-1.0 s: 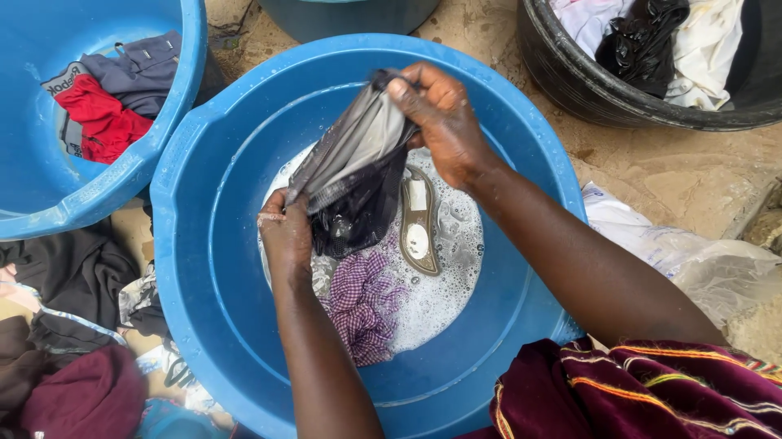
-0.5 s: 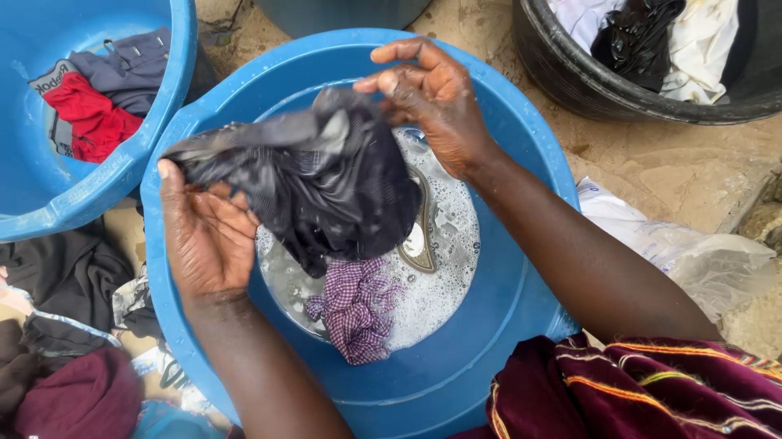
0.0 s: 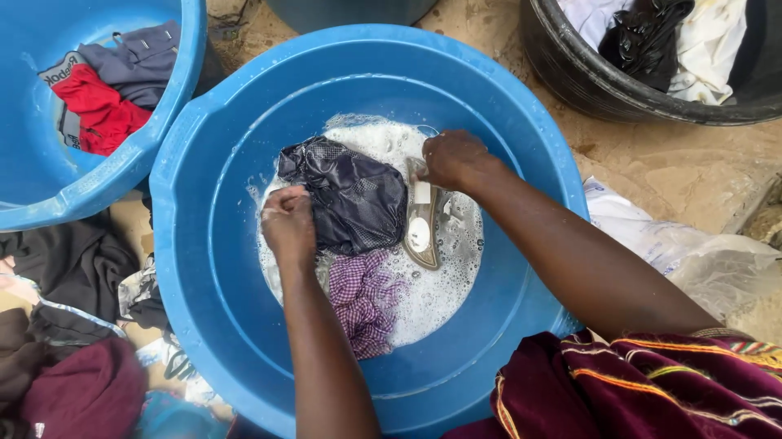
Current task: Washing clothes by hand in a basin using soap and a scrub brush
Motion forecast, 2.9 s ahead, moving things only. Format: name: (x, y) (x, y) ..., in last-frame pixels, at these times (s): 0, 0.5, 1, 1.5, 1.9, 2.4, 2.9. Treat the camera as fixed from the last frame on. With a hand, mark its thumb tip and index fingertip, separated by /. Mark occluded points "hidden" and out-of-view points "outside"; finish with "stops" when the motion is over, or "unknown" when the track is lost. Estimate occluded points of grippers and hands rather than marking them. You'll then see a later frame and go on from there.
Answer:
dark grey patterned garment: (346, 195) (328, 192) (333, 183) (361, 120) (358, 157) (350, 195) (366, 188)
olive and white scrub brush: (420, 219) (432, 215) (435, 207) (441, 187) (441, 187) (438, 214) (462, 200)
left hand: (308, 198)/(301, 192) (401, 241)/(366, 195) (338, 174)/(338, 154) (295, 183)/(283, 163) (368, 238)/(373, 215) (294, 206)/(316, 201) (353, 225)/(332, 218)
right hand: (422, 170)/(426, 163) (396, 206)/(415, 167) (350, 197)/(334, 145) (406, 56)/(371, 18) (352, 82)/(343, 12) (404, 186)/(418, 145) (417, 205)/(427, 134)

